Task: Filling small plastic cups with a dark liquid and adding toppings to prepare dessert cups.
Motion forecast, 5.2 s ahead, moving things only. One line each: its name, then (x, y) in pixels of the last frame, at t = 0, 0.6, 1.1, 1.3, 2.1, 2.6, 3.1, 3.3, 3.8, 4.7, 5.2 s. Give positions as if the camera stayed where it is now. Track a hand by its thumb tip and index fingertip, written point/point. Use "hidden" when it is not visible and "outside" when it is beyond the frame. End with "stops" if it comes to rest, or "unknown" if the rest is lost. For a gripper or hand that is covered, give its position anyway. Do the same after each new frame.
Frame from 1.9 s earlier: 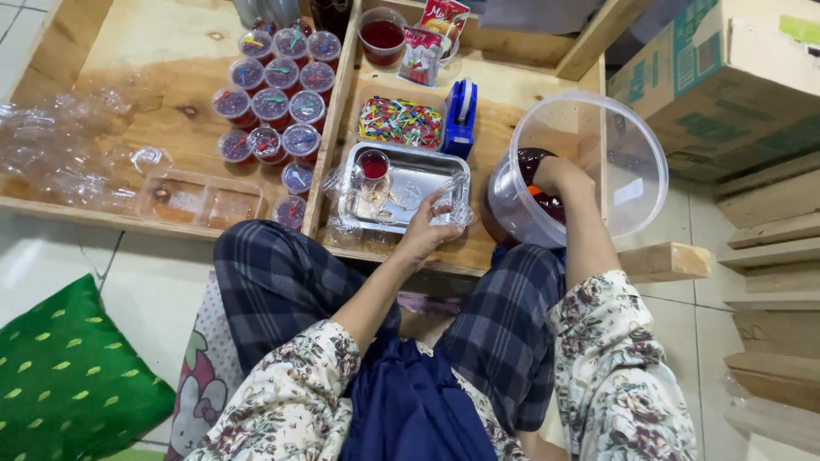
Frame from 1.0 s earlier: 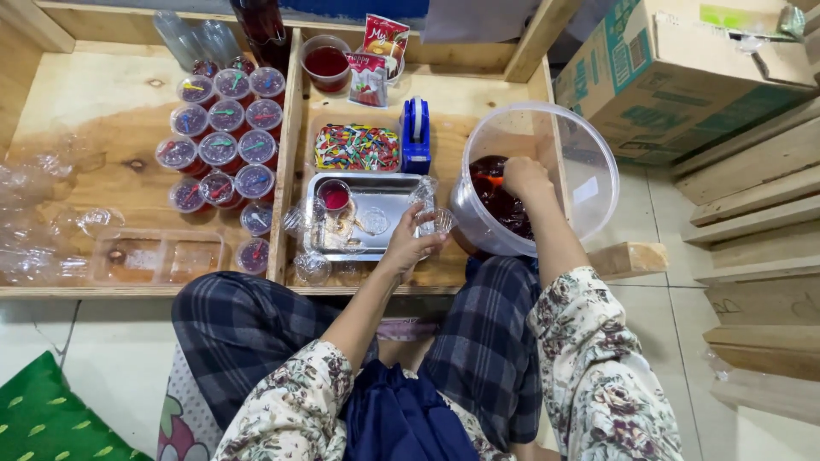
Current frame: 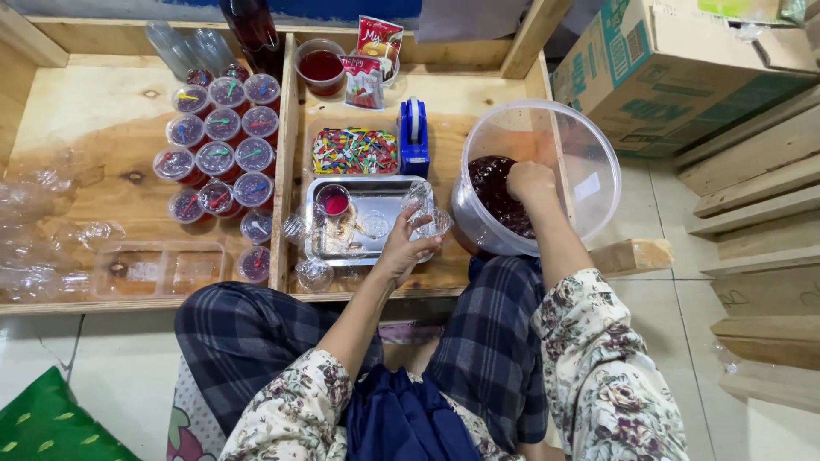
orange plastic ladle: (493, 190) (493, 166) (483, 193) (492, 169) (500, 174) (488, 202) (500, 184) (504, 178) (514, 174) (463, 185) (515, 187)
small clear cup with hinged lid: (433, 223) (435, 222) (437, 226) (438, 228) (434, 228) (435, 226) (435, 219) (439, 213) (442, 193) (428, 192) (425, 196)
left hand: (442, 242)/(416, 205) (446, 242)/(419, 204) (445, 236)/(426, 216) (443, 233)/(431, 217) (433, 231)/(425, 211) (436, 234)/(425, 212) (439, 233)/(425, 207) (444, 226)/(429, 198) (445, 205)/(434, 178) (439, 207)/(421, 177) (434, 211)/(415, 181)
right hand: (524, 179)/(521, 185) (512, 167)/(510, 172) (496, 189)/(497, 190) (509, 172)/(510, 178) (514, 183)/(512, 183) (496, 206)/(496, 202) (526, 201)/(528, 191) (547, 194)/(546, 184) (596, 191)/(583, 182) (527, 232)/(514, 214) (549, 203)/(544, 194)

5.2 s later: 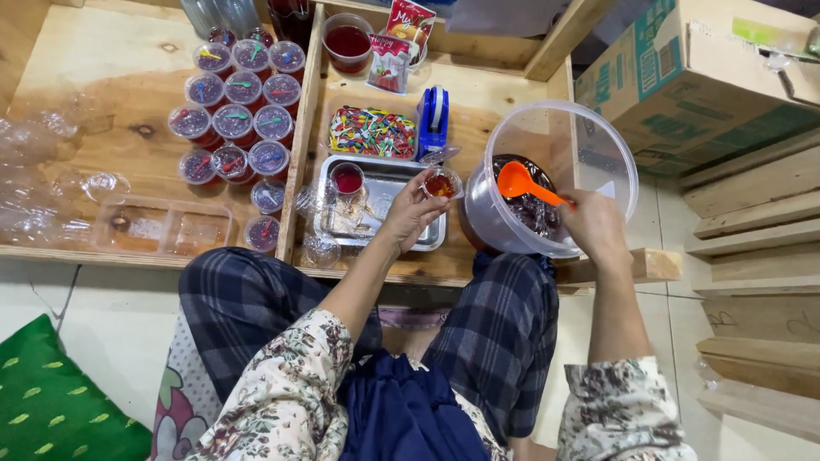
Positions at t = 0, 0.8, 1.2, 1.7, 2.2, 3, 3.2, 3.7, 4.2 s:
orange plastic ladle: (529, 187) (537, 181) (518, 176) (478, 172) (446, 183) (437, 187) (433, 187) (430, 197) (422, 204)
small clear cup with hinged lid: (439, 186) (447, 187) (447, 183) (423, 180) (403, 186) (377, 209) (375, 208) (384, 203) (394, 207)
left hand: (448, 201)/(431, 169) (450, 204)/(441, 172) (452, 202)/(444, 166) (435, 199)/(419, 165) (415, 204)/(397, 169) (387, 227)/(368, 194) (385, 225)/(366, 193) (393, 220)/(375, 188) (401, 223)/(387, 191)
right hand: (562, 207)/(558, 198) (607, 205)/(602, 198) (607, 203)/(597, 191) (526, 219)/(522, 199) (494, 254)/(481, 232) (440, 235)/(442, 213) (437, 241)/(433, 218) (429, 250)/(430, 232) (410, 193)/(402, 163)

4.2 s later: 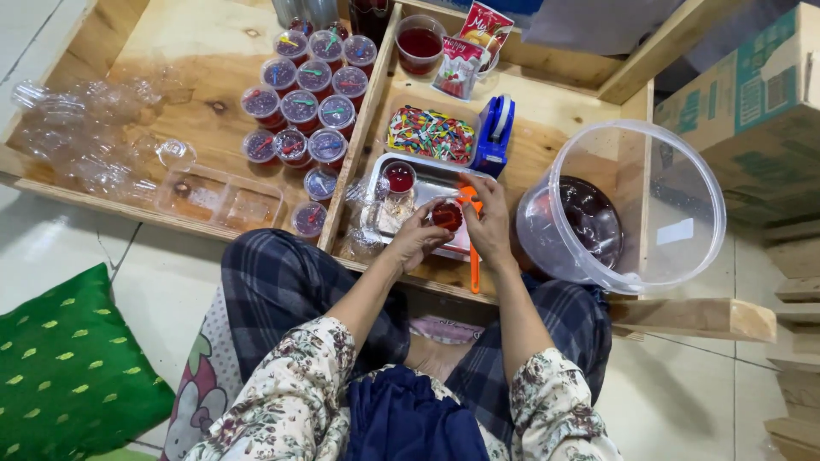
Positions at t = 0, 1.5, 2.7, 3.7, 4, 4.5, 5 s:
left hand: (451, 233)/(440, 198) (446, 212)/(439, 191) (448, 214)/(442, 195) (450, 207)/(449, 199) (443, 202)/(442, 196) (445, 208)/(436, 196) (445, 213)/(436, 197)
right hand: (465, 204)/(462, 172) (450, 203)/(452, 197) (449, 207)/(453, 203) (454, 205)/(455, 205) (451, 202)/(453, 201) (452, 211)/(462, 208) (456, 212)/(465, 209)

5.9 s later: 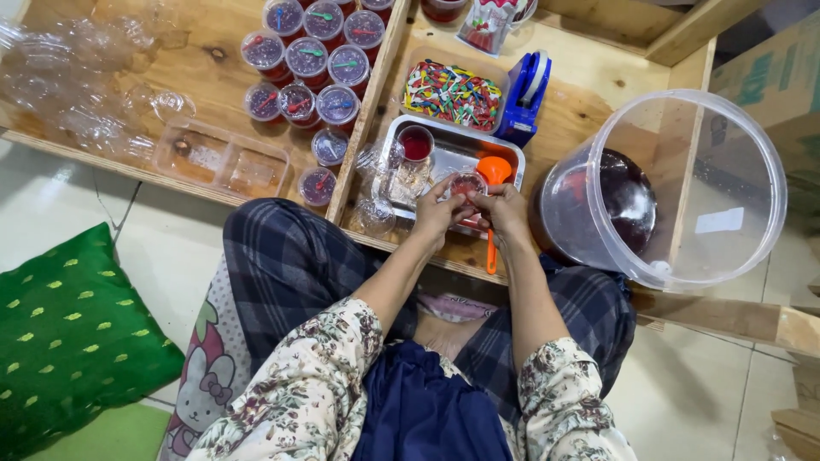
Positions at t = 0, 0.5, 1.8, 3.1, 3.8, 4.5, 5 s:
small clear cup with hinged lid: (466, 191) (471, 200) (469, 207) (469, 208) (474, 196) (470, 203) (472, 207)
left hand: (461, 194)/(452, 171) (469, 200)/(460, 177) (467, 197)/(463, 189) (465, 196)/(462, 189) (461, 193)/(453, 189) (457, 198)/(451, 192) (461, 205)/(455, 203)

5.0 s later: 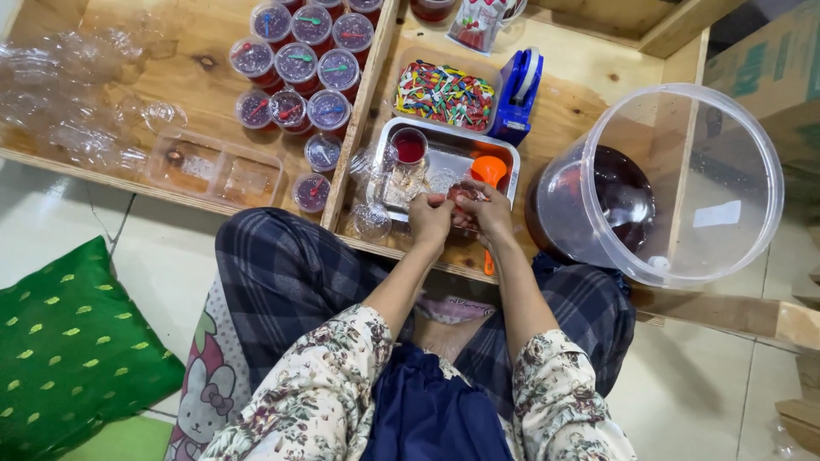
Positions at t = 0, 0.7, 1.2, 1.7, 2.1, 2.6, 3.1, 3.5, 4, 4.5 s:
left hand: (453, 202)/(447, 200) (450, 201)/(446, 194) (450, 201)/(449, 194) (451, 199)/(447, 191) (453, 198)/(448, 188) (452, 196)/(447, 186) (454, 202)/(449, 190) (444, 191)/(440, 180) (450, 191)/(448, 178) (452, 190)/(449, 176)
right hand: (458, 197)/(468, 183) (454, 206)/(460, 188) (467, 188)/(468, 190) (471, 189)/(469, 187) (472, 186)/(471, 183) (472, 189)/(475, 189) (471, 191)/(476, 194) (467, 197)/(472, 191) (471, 199)/(479, 197) (474, 188)/(478, 189)

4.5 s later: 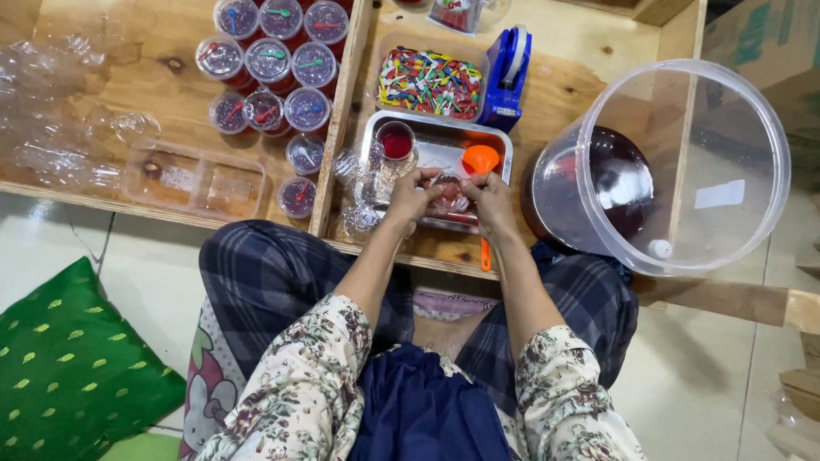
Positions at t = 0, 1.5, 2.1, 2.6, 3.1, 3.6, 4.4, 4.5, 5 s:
small clear cup with hinged lid: (448, 193) (444, 187) (440, 184) (436, 188) (418, 161) (410, 160) (404, 154) (399, 153) (317, 162)
left hand: (443, 185)/(439, 170) (437, 179)/(431, 169) (432, 177)/(426, 168) (430, 181)/(424, 172) (407, 162)/(402, 147) (399, 165)/(391, 143) (389, 160)/(382, 139) (385, 159)/(377, 138) (310, 168)/(299, 143)
right hand: (465, 180)/(470, 181) (458, 186)/(465, 181) (438, 192)/(457, 175) (440, 194)/(454, 180) (452, 144)/(438, 120) (443, 146)/(434, 139) (442, 116)/(436, 99) (423, 127)/(414, 112) (335, 153)/(324, 143)

